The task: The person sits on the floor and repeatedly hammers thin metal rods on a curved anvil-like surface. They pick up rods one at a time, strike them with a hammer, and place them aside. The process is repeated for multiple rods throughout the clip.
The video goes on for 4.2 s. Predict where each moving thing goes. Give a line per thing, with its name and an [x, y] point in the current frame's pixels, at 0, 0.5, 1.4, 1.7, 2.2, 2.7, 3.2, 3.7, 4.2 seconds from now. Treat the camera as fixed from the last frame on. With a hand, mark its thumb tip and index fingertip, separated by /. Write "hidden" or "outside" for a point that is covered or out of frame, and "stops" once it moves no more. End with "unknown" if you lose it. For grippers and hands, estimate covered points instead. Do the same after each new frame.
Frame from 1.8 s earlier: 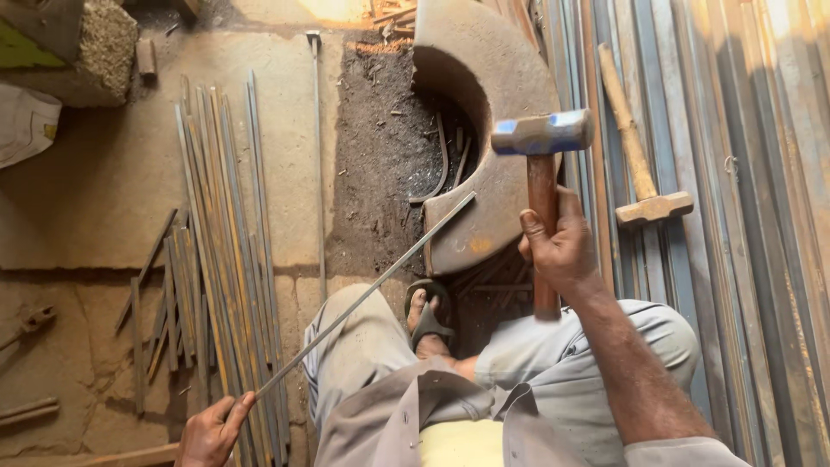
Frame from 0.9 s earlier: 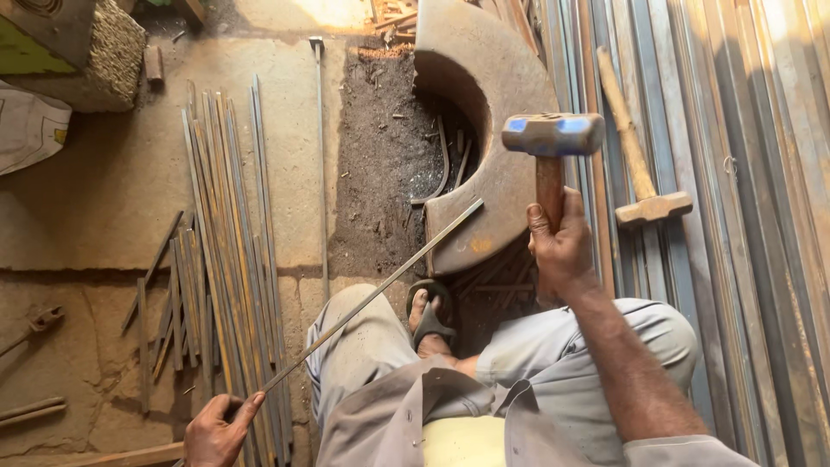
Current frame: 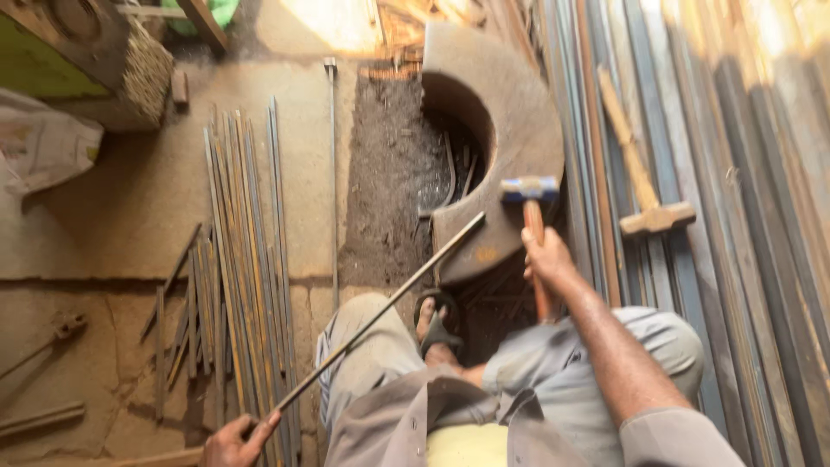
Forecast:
blue-headed hammer: [533, 218] [530, 221] [530, 221] [530, 221] [532, 222] [545, 203] [510, 223] [522, 221] [517, 221]
thin metal rod: [363, 330] [126, 280] [298, 323] [311, 315] [319, 338] [331, 346] [333, 348] [331, 349] [380, 268]
left hand: [286, 407]/[268, 429] [184, 309]/[199, 340] [329, 280]/[341, 286] [316, 292]/[304, 303] [314, 333]/[289, 371] [321, 349]/[296, 384] [328, 349]/[302, 383] [330, 358]/[300, 385] [369, 288]/[355, 292]
right hand: [518, 223]/[527, 237] [440, 265]/[447, 225] [399, 290]/[405, 233] [403, 291]/[408, 237] [523, 259]/[549, 246] [530, 248]/[544, 235] [510, 256]/[523, 241] [520, 250]/[529, 243] [504, 237]/[519, 249]

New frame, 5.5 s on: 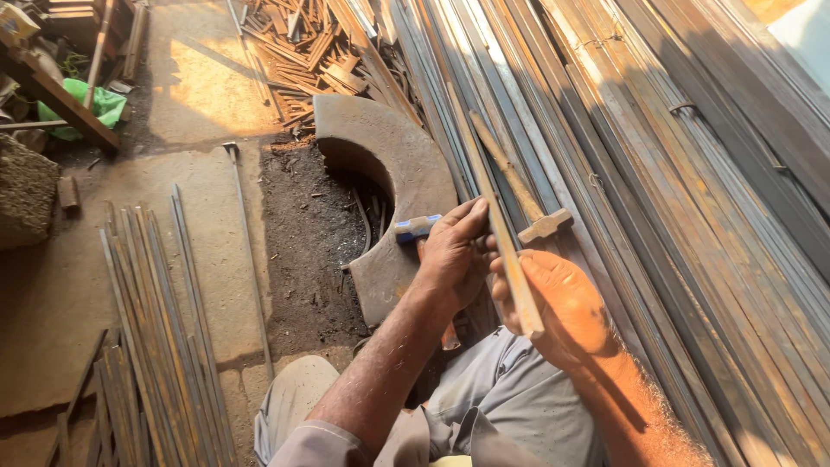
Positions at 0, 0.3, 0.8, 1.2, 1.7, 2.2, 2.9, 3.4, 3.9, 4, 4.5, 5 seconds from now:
blue-headed hammer: [420, 237] [420, 237] [420, 237] [420, 237] [406, 266] [405, 207] [403, 233] [410, 207] [418, 246] [421, 254] stops
thin metal rod: [488, 195] [499, 197] [491, 202] [373, 258] [363, 272] [367, 274] [353, 297] [347, 303] [342, 304] [350, 286] [407, 223] [499, 201]
left hand: [481, 198]/[497, 201] [486, 193]/[500, 194] [476, 194]/[491, 194] [334, 331]/[339, 329] [314, 358]/[315, 361] [313, 365]/[316, 364] [291, 393]/[295, 393] [276, 413]/[282, 419] [275, 419]/[276, 422] [287, 392]/[287, 393] [400, 285]/[405, 286] [483, 191]/[503, 186]
right hand: [533, 258]/[497, 253] [542, 248]/[501, 252] [528, 254]/[497, 268] [437, 301]/[445, 284] [447, 299]/[443, 304] [437, 266]/[443, 252] [431, 270]/[439, 258] [433, 257]/[443, 245] [423, 279]/[430, 289] [418, 283]/[426, 296] [466, 335]/[460, 331] [557, 263]/[507, 274]

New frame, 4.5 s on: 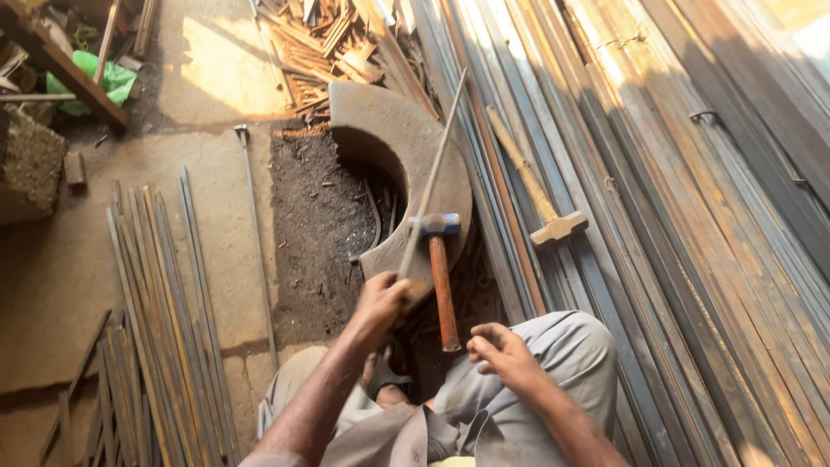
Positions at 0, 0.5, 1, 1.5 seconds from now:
thin metal rod: [420, 218] [523, 202] [525, 197] [375, 264]
left hand: [410, 280]/[415, 282] [505, 191]/[525, 186] [500, 181]/[524, 177] [312, 357]/[317, 362]
right hand: [474, 335]/[468, 329] [582, 269]/[529, 277] [574, 257]/[536, 276] [439, 294]/[453, 279]

